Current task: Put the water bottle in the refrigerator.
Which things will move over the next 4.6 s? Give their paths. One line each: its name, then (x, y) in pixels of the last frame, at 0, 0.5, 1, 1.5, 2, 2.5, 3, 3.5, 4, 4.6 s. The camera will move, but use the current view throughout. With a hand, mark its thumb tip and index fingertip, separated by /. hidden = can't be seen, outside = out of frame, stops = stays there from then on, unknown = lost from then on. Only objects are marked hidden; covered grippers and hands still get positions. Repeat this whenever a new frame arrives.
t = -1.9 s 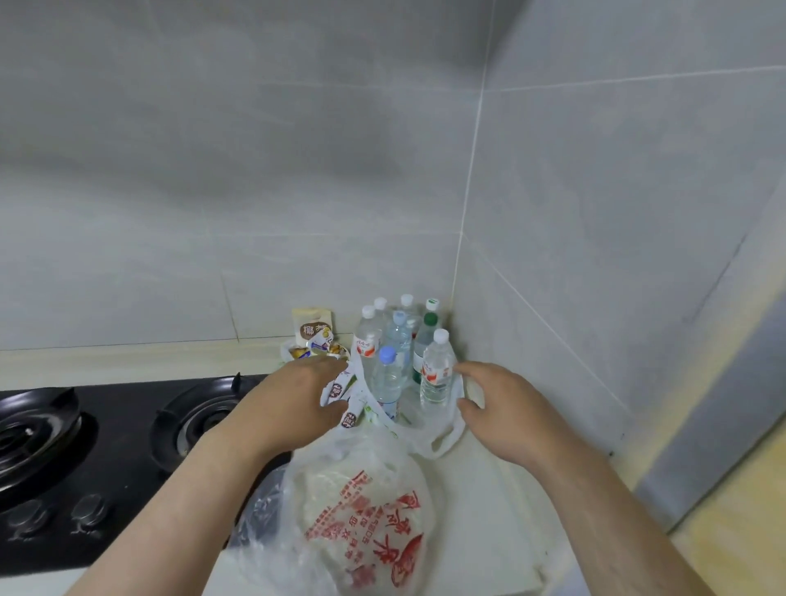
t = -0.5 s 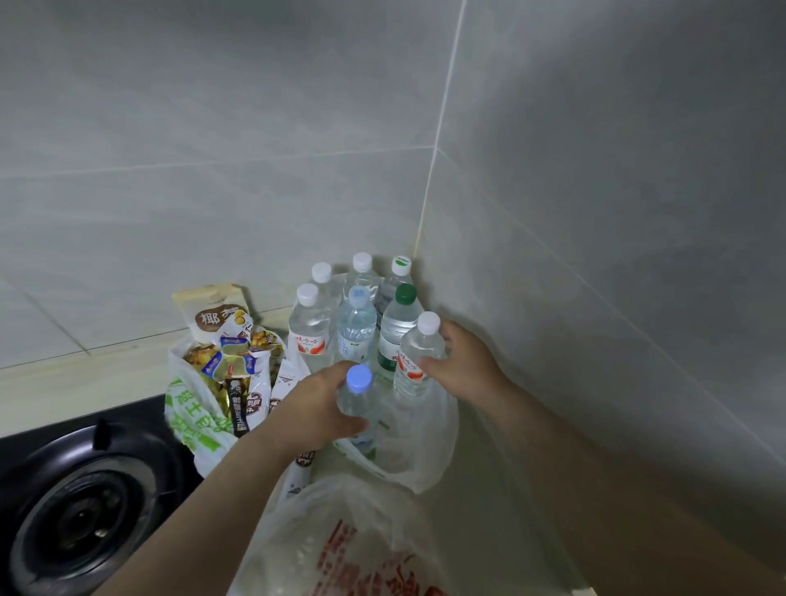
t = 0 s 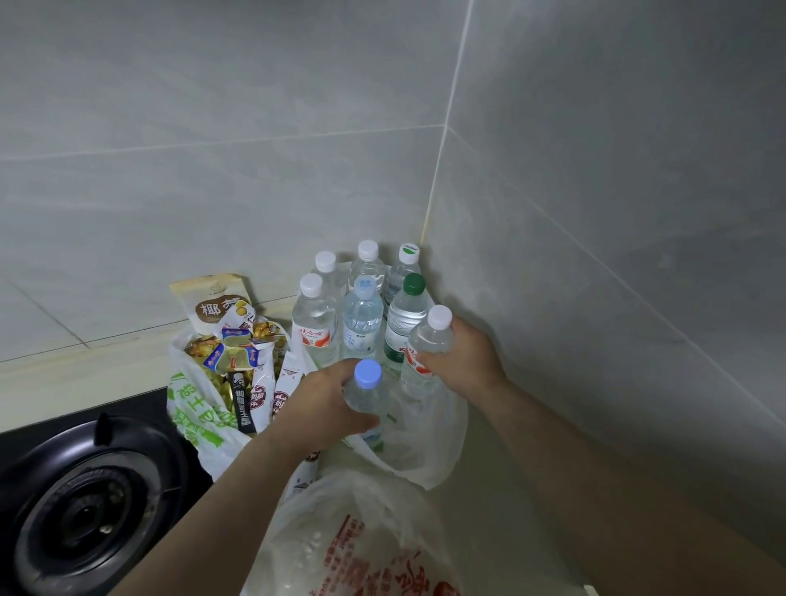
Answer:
blue-capped water bottle with mountain label: (367, 409) (364, 370) (415, 387) outside hidden hidden hidden hidden hidden hidden
white-capped water bottle with red label: (426, 355) (449, 341) (553, 415) outside hidden hidden hidden hidden hidden hidden
left hand: (377, 421)/(373, 367) (376, 378)/(365, 323) (439, 380)/(433, 309) outside/(686, 556) unknown
right hand: (411, 355)/(427, 329) (439, 338)/(460, 298) (564, 380)/(568, 329) outside unknown

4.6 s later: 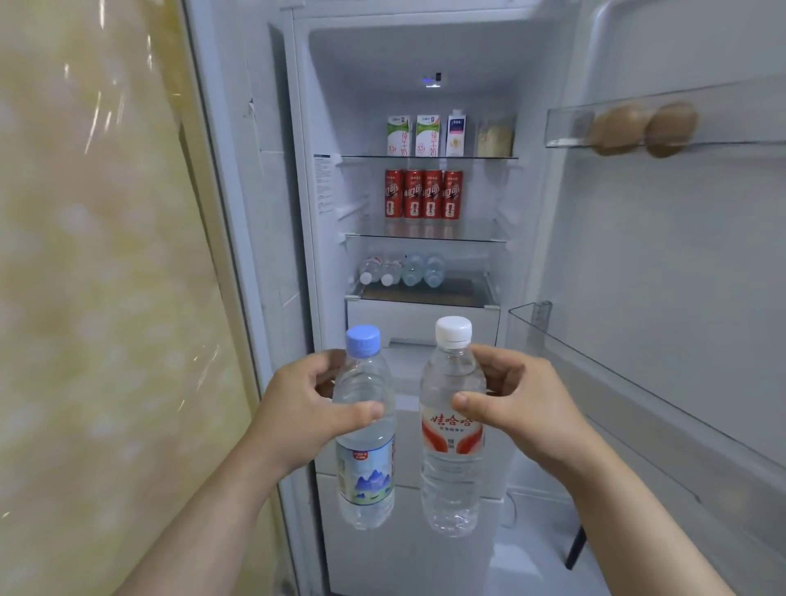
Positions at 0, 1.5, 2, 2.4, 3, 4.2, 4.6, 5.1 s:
blue-capped water bottle with mountain label: (365, 433) (378, 278) (402, 255) (412, 251) (413, 247) (426, 263) (432, 264) (444, 274)
white-capped water bottle with red label: (452, 430) (423, 291) (437, 267) (441, 252) (449, 254) (464, 274) (468, 278) (467, 281)
left hand: (380, 416)/(372, 369) (391, 282)/(395, 259) (412, 262)/(414, 236) (422, 263)/(423, 232) (427, 261)/(425, 231) (434, 280)/(429, 260) (440, 281)/(435, 257) (442, 306)/(450, 278)
right hand: (453, 405)/(445, 358) (421, 287)/(430, 259) (436, 274)/(436, 242) (440, 253)/(445, 224) (449, 268)/(450, 239) (455, 293)/(473, 268) (462, 296)/(480, 274) (460, 304)/(480, 276)

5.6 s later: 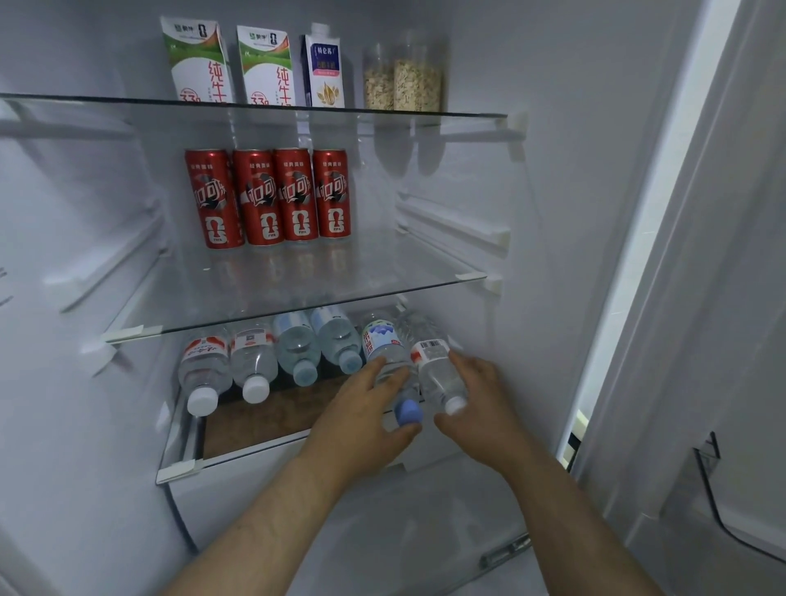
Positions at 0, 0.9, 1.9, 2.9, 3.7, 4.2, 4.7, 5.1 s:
blue-capped water bottle with mountain label: (389, 360) (378, 336) (377, 330) stops
white-capped water bottle with red label: (434, 365) (416, 334) (408, 323) stops
left hand: (420, 421)/(407, 358) (406, 370)/(386, 328) (403, 355)/(382, 334) (325, 392)/(311, 346) (290, 524)/(260, 468) outside/(364, 534) outside unknown
right hand: (440, 418)/(449, 349) (426, 368)/(425, 324) (408, 340)/(406, 316) (401, 374)/(396, 348) (428, 455)/(418, 399) outside/(568, 518) outside unknown

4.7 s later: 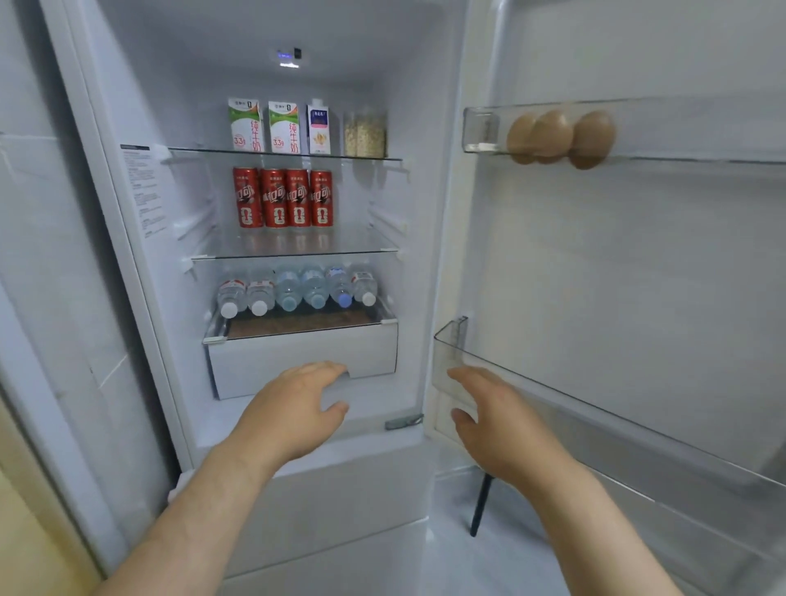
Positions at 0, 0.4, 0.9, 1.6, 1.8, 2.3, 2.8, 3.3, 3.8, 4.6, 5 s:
left hand: (346, 393)/(347, 354) (498, 464)/(495, 416) outside outside outside unknown
right hand: (456, 404)/(447, 362) (640, 516)/(617, 453) outside unknown

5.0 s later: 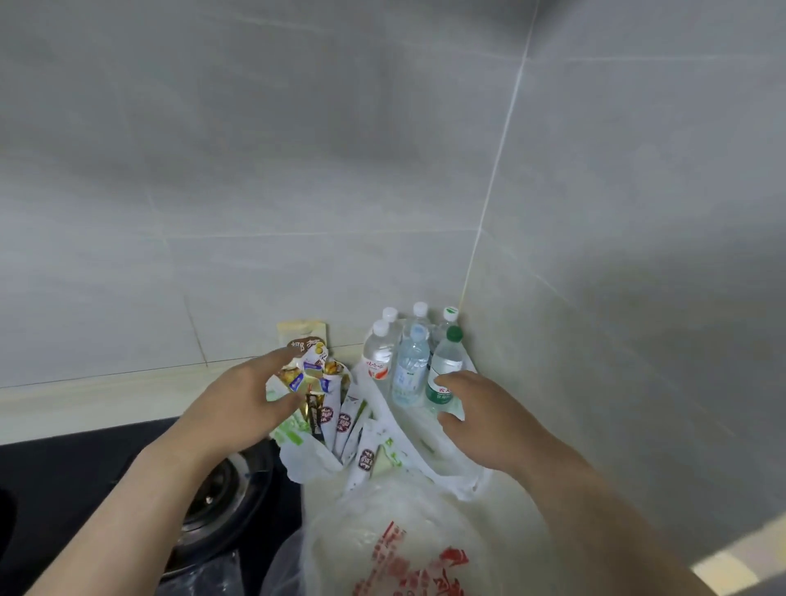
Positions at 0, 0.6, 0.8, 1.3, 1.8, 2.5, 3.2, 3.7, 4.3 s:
white-capped water bottle with red label: (378, 354) (378, 354) (378, 354) (377, 357) (378, 358) (376, 360) (372, 348) (367, 315) (357, 312)
clear white-capped water bottle: (392, 327) (392, 327) (392, 327) (392, 327) (392, 327) (389, 334) (390, 318) (403, 283) (417, 294)
left hand: (299, 391)/(299, 344) (344, 363)/(344, 330) (367, 353)/(360, 324) (393, 353)/(376, 331) (394, 355)/(379, 332) (389, 357)/(379, 336) (386, 340)/(376, 324) (384, 299)/(377, 282) (372, 290)/(363, 260)
right hand: (440, 408)/(433, 372) (424, 378)/(422, 351) (425, 372)/(423, 345) (416, 341)/(411, 320) (409, 326)/(405, 313) (386, 324)/(391, 321) (391, 304)/(391, 295) (407, 256)/(410, 242) (426, 247)/(437, 226)

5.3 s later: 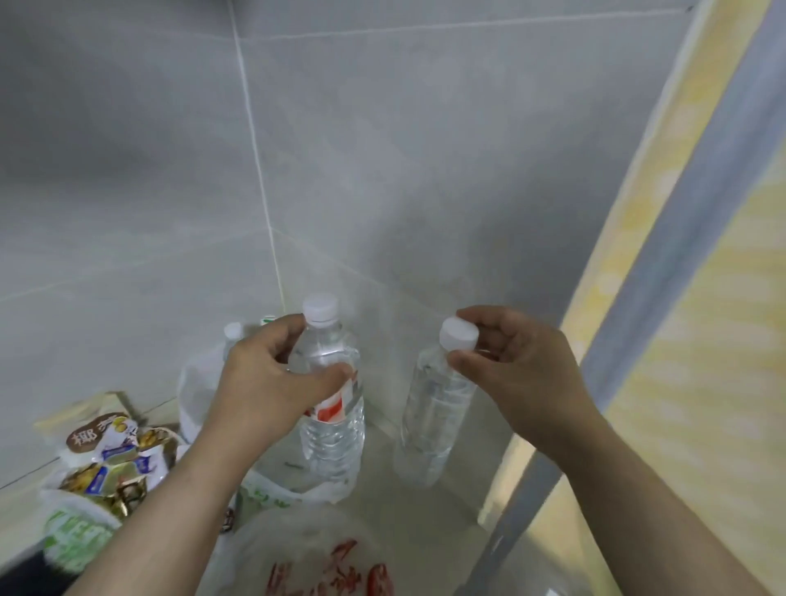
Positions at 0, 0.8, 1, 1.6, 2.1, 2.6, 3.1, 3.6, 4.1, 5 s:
white-capped water bottle with red label: (328, 391) outside outside hidden hidden hidden hidden hidden hidden hidden
clear white-capped water bottle: (437, 403) outside hidden hidden hidden hidden hidden hidden hidden hidden
left hand: (347, 371)/(335, 331) outside outside unknown
right hand: (447, 357)/(455, 322) outside unknown

